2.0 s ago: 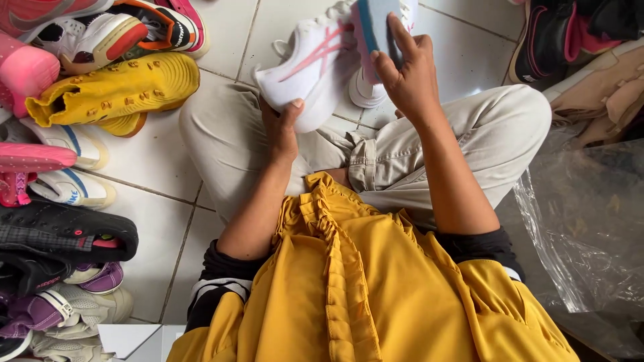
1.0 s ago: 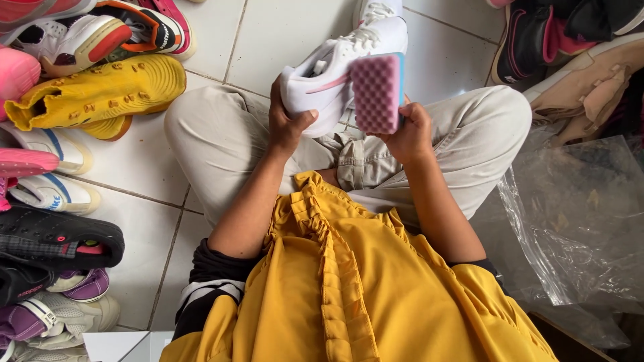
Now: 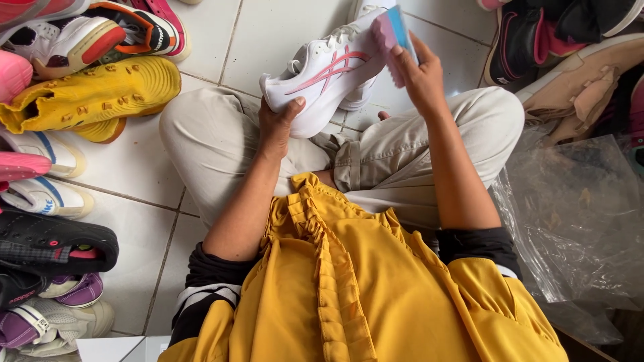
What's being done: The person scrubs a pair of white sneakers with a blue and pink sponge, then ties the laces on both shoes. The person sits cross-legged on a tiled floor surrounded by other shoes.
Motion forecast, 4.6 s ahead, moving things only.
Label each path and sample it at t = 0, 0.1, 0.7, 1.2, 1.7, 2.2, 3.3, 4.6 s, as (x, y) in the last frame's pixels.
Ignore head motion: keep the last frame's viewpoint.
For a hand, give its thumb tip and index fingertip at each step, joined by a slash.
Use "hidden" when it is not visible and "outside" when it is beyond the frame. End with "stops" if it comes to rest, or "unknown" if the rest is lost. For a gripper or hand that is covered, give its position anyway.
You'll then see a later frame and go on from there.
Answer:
white sneaker with pink stripes: (327, 72) (330, 72) (341, 69) (344, 81) (355, 81) (316, 46) (307, 39) (308, 56)
blue and pink sponge: (395, 44) (405, 30) (342, 121) (390, 59) (419, 75) (411, 60) (318, 78) (382, 26)
left hand: (301, 100)/(284, 78) (303, 102)/(287, 79) (314, 108)/(297, 78) (329, 127)/(309, 86) (332, 132)/(316, 93) (299, 105)/(260, 72) (304, 83)/(285, 62) (319, 108)/(296, 88)
right hand: (394, 48)/(400, 27) (402, 31)/(411, 14) (345, 134)/(347, 113) (390, 79)/(402, 43) (414, 96)/(437, 60) (405, 80)/(428, 46) (328, 103)/(325, 57) (387, 27)/(371, 22)

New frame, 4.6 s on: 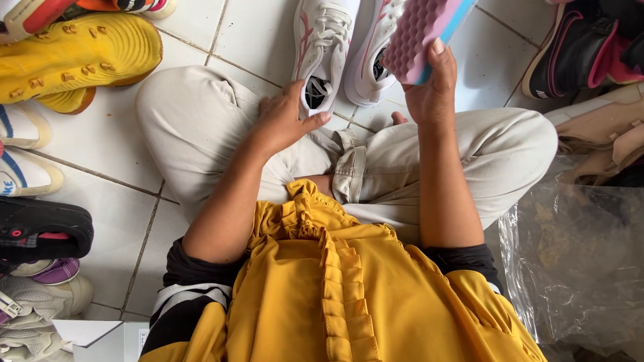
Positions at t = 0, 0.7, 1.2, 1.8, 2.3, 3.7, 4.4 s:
white sneaker with pink stripes: (324, 45) (317, 38) (312, 45) (326, 28) (325, 50) (318, 42) (320, 59)
blue and pink sponge: (427, 36) (346, 53) (333, 53) (318, 74) (357, 58) (335, 54) (316, 28)
left hand: (329, 115)/(304, 81) (314, 60)/(310, 42) (303, 60)/(304, 49) (308, 57)/(303, 70) (303, 83)/(309, 64) (311, 62)/(307, 48) (326, 85)/(291, 62)
right hand: (434, 44)/(412, 23) (342, 74)/(349, 37) (328, 80)/(346, 42) (319, 109)/(331, 54) (351, 75)/(359, 46) (327, 81)/(345, 35) (315, 57)/(320, 7)

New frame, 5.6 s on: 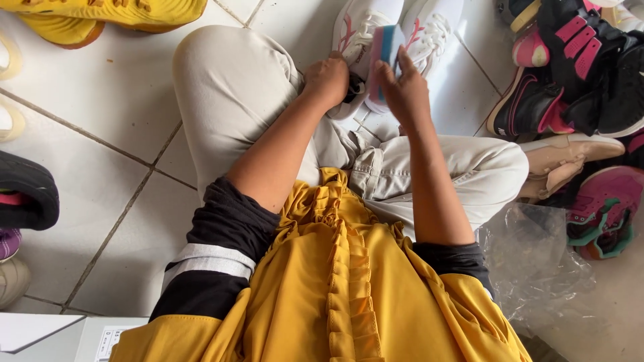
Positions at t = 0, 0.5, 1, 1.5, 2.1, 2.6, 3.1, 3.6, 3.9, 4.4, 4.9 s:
white sneaker with pink stripes: (360, 42) (362, 47) (359, 41) (363, 37) (365, 27) (364, 51) (364, 47) (367, 48) (362, 39) (359, 41) (353, 35)
blue and pink sponge: (385, 60) (402, 56) (383, 43) (379, 70) (361, 48) (411, 26) (395, 67) (416, 73) (412, 46) (370, 96) (388, 35)
left hand: (337, 81)/(334, 67) (338, 89)/(331, 65) (351, 79)/(337, 70) (353, 78)/(335, 66) (357, 86)/(319, 28) (359, 81)/(327, 28) (360, 76)/(336, 38) (339, 61)/(347, 30) (342, 48)/(348, 14) (332, 56)/(334, 19) (327, 54)/(333, 18)
right hand: (378, 62)/(402, 45) (398, 66)/(420, 36) (370, 65)/(392, 30) (381, 82)/(392, 51) (360, 76)/(362, 35) (404, 47)/(422, 18) (380, 89)/(406, 57) (415, 79)/(430, 56) (416, 38)/(413, 26) (369, 102)/(380, 83) (374, 58)/(396, 27)

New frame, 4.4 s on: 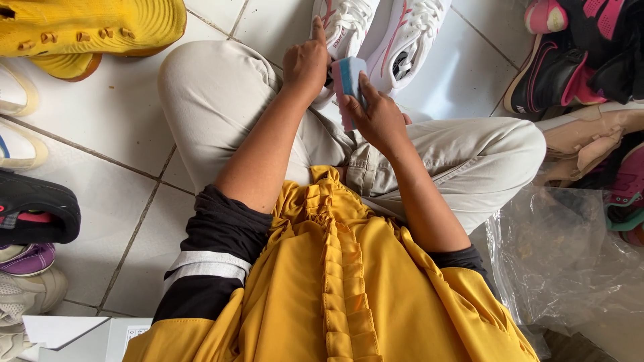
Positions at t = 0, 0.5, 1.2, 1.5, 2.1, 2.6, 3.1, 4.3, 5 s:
white sneaker with pink stripes: (344, 32) (336, 28) (344, 27) (348, 29) (366, 24) stops
white sneaker with pink stripes: (404, 35) (404, 35) (404, 35) (404, 35) (429, 35) (420, 42) (431, 35) (417, 51) (424, 39)
blue and pink sponge: (350, 88) (364, 23) (366, 72) (463, 28) (471, 28) (443, 27) (428, 70) (456, 45) (430, 86)
left hand: (317, 52)/(314, 15) (310, 51)/(311, 14) (329, 53)/(312, 16) (330, 52)/(315, 16) (380, 94)/(399, 71) (372, 103)/(389, 80) (378, 94)/(390, 78) (371, 102)/(390, 79) (368, 100)/(388, 76)
right hand: (347, 95)/(363, 74) (353, 49)/(371, 13) (373, 88)/(376, 60) (451, 51)/(478, 21) (477, 36)/(489, 21) (437, 55)/(450, 26) (425, 93)/(429, 69) (461, 57)/(465, 43) (445, 78)/(433, 80)

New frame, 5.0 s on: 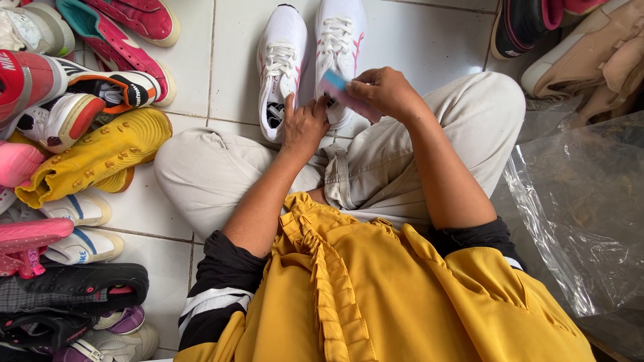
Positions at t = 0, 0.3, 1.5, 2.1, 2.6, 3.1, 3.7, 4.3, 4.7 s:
white sneaker with pink stripes: (282, 68) (282, 68) (277, 69) (285, 61) (295, 60) (292, 63) (283, 62) (278, 56) (282, 64)
blue and pink sponge: (347, 94) (344, 46) (279, 51) (271, 74) (266, 50) (267, 64) (260, 80) (258, 76) (279, 59)
left hand: (325, 122)/(325, 96) (326, 123)/(325, 99) (267, 110)/(262, 99) (285, 104)/(280, 98) (289, 93)/(289, 89) (308, 113)/(289, 89) (293, 116)/(275, 90) (296, 111)/(291, 87) (284, 115)/(278, 99)
right hand: (351, 82)/(352, 86) (347, 64)/(355, 41) (286, 66)/(288, 42) (275, 95)/(278, 65) (273, 70)/(275, 39) (275, 83)/(276, 59) (266, 94)/(270, 67) (262, 94)/(268, 76) (283, 77)/(286, 56)

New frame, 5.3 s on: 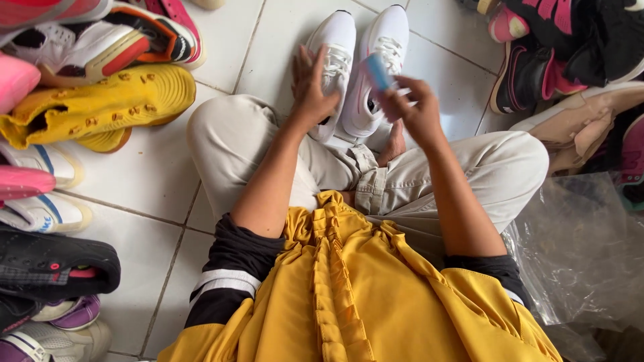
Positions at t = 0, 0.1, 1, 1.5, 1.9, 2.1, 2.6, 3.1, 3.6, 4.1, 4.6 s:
white sneaker with pink stripes: (332, 65) (334, 64) (342, 61) (338, 62) (351, 69) (347, 69) (334, 67) (333, 64) (339, 66) (350, 68) (343, 61)
blue and pink sponge: (381, 82) (419, 68) (402, 82) (424, 60) (427, 66) (424, 66) (420, 69) (418, 70) (448, 71) (436, 88) (431, 85)
left hand: (341, 84)/(323, 43) (336, 80)/(310, 42) (337, 64)/(315, 46) (335, 98)/(335, 94) (328, 65)/(329, 62) (303, 57)/(309, 53) (328, 109)/(324, 104) (328, 111)/(326, 99) (342, 100)/(330, 110) (340, 79)/(339, 72) (337, 83)/(333, 64)
right hand: (388, 91)/(393, 78) (424, 70)/(430, 62) (399, 94)/(409, 75) (422, 67)/(434, 57) (429, 73)/(435, 64) (426, 74)/(433, 64) (423, 77)/(430, 64) (421, 80)/(426, 68) (465, 73)/(444, 72) (458, 91)/(439, 89) (444, 88)/(449, 91)

